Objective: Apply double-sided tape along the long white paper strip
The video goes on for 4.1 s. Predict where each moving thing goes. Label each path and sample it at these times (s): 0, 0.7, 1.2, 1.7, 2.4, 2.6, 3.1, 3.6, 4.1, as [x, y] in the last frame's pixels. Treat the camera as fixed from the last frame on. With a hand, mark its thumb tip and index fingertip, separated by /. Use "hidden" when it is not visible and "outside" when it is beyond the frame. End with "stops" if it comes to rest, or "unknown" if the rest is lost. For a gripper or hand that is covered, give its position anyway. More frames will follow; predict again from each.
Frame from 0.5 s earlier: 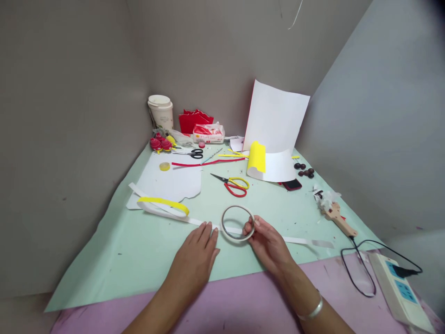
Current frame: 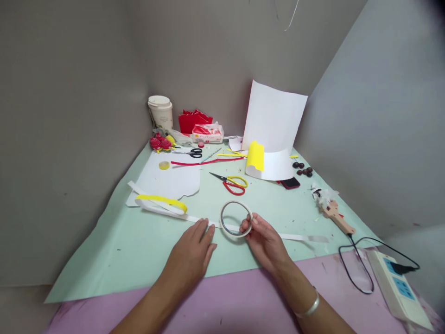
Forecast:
roll of white double-sided tape: [236, 219] [234, 225] [227, 213] [237, 219] [231, 224] [236, 222] stops
left hand: [213, 243]/[215, 227] [223, 210]/[226, 215] [215, 212]/[219, 213] [223, 220]/[222, 215] [235, 234]/[230, 237] [226, 227]/[222, 224] [225, 227]/[225, 229] [224, 228]/[224, 225] [224, 230]/[222, 232]
right hand: [252, 219]/[248, 222] [253, 222]/[249, 224] [243, 232]/[236, 227] [247, 224]/[240, 224] [234, 245]/[227, 229] [238, 243]/[228, 232] [238, 241]/[229, 232] [235, 245]/[228, 237] [238, 241]/[231, 234]

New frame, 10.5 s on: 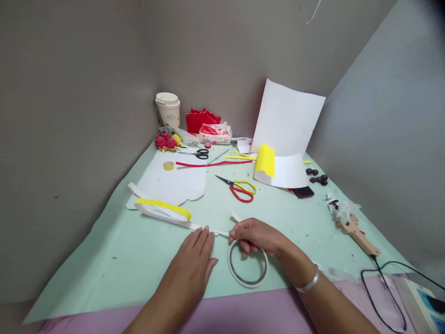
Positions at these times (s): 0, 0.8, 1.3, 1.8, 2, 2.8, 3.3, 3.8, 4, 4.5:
roll of white double-sided tape: [248, 263] [248, 262] [248, 261] [247, 261] [248, 261] [238, 248] [210, 277] [204, 270] [204, 271] [210, 276]
long white paper strip: [327, 271] [327, 271] [327, 271] [327, 271] [327, 271] [327, 271] [327, 271] [283, 247] [281, 247] [271, 224]
left hand: [214, 256]/[215, 236] [218, 257]/[214, 233] [217, 257]/[214, 233] [218, 256]/[217, 233] [218, 256]/[218, 232] [224, 256]/[220, 237] [212, 242]/[218, 234] [212, 237]/[218, 230] [213, 239]/[217, 231] [216, 242]/[218, 231]
right hand: [231, 235]/[231, 243] [232, 235]/[232, 243] [232, 234]/[231, 241] [232, 234]/[231, 242] [232, 234]/[231, 242] [220, 237]/[215, 234] [208, 277]/[198, 252] [240, 229]/[231, 217] [241, 231]/[229, 224] [238, 237]/[228, 231]

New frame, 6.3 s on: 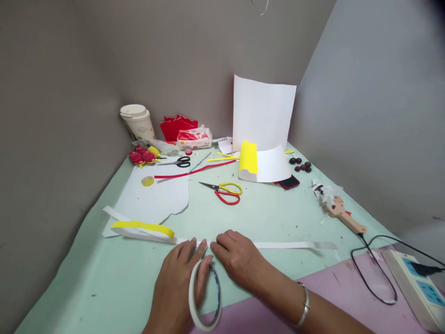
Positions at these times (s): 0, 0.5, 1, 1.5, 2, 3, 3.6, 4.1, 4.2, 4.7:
roll of white double-sided tape: [205, 295] [207, 295] [207, 295] [209, 295] [212, 294] [216, 293] [220, 280] [248, 261] [250, 255] hidden
long white paper strip: [271, 245] [273, 245] [273, 246] [273, 246] [274, 246] [276, 250] [314, 264] stops
left hand: [205, 257]/[207, 243] [207, 258]/[208, 244] [209, 260]/[208, 244] [211, 260]/[208, 244] [212, 262]/[208, 244] [215, 263]/[209, 242] [201, 268]/[208, 245] [215, 266]/[208, 241] stops
right hand: [218, 252]/[214, 253] [219, 251]/[215, 254] [219, 250]/[214, 252] [219, 251]/[212, 251] [217, 251]/[212, 251] [221, 251]/[215, 253] [211, 318]/[207, 287] [237, 258]/[228, 253] [240, 250]/[231, 249] [252, 247]/[245, 252]

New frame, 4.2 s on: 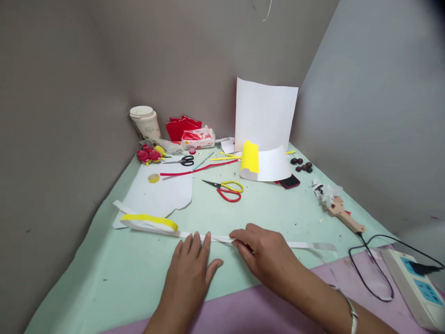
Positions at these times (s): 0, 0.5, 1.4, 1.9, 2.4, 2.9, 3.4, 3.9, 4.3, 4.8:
roll of white double-sided tape: [249, 247] hidden hidden hidden hidden hidden hidden hidden [234, 241] [211, 263]
left hand: [216, 258]/[210, 235] [215, 258]/[210, 235] [215, 258]/[210, 235] [213, 258]/[214, 235] [217, 260]/[219, 235] [221, 259]/[221, 237] [229, 264]/[229, 241] [232, 259]/[229, 239] [226, 249]/[227, 238] [217, 234]/[224, 238]
right hand: [239, 243]/[231, 241] [251, 240]/[244, 246] [257, 245]/[246, 247] [257, 245]/[247, 248] [256, 244]/[247, 248] [256, 245]/[247, 249] [255, 244]/[249, 248] [252, 239]/[244, 236] [233, 242]/[220, 235] [225, 195]/[222, 187]

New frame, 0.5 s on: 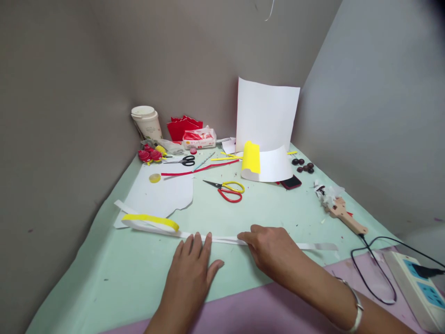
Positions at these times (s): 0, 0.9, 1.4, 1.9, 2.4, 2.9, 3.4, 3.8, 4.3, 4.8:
roll of white double-sided tape: hidden hidden hidden hidden hidden hidden hidden [236, 242] [212, 263] [212, 263]
left hand: [216, 259]/[211, 236] [216, 259]/[212, 236] [214, 259]/[215, 236] [218, 260]/[221, 235] [223, 260]/[222, 238] [231, 265]/[230, 241] [233, 260]/[230, 240] [228, 250]/[228, 238] [219, 235]/[225, 239] [218, 234]/[225, 237]
right hand: [252, 241]/[245, 246] [259, 246]/[247, 248] [258, 246]/[248, 249] [257, 245]/[248, 249] [258, 246]/[248, 250] [256, 245]/[250, 249] [253, 240]/[245, 237] [235, 243]/[222, 236] [226, 195]/[224, 187] [226, 190]/[223, 182]

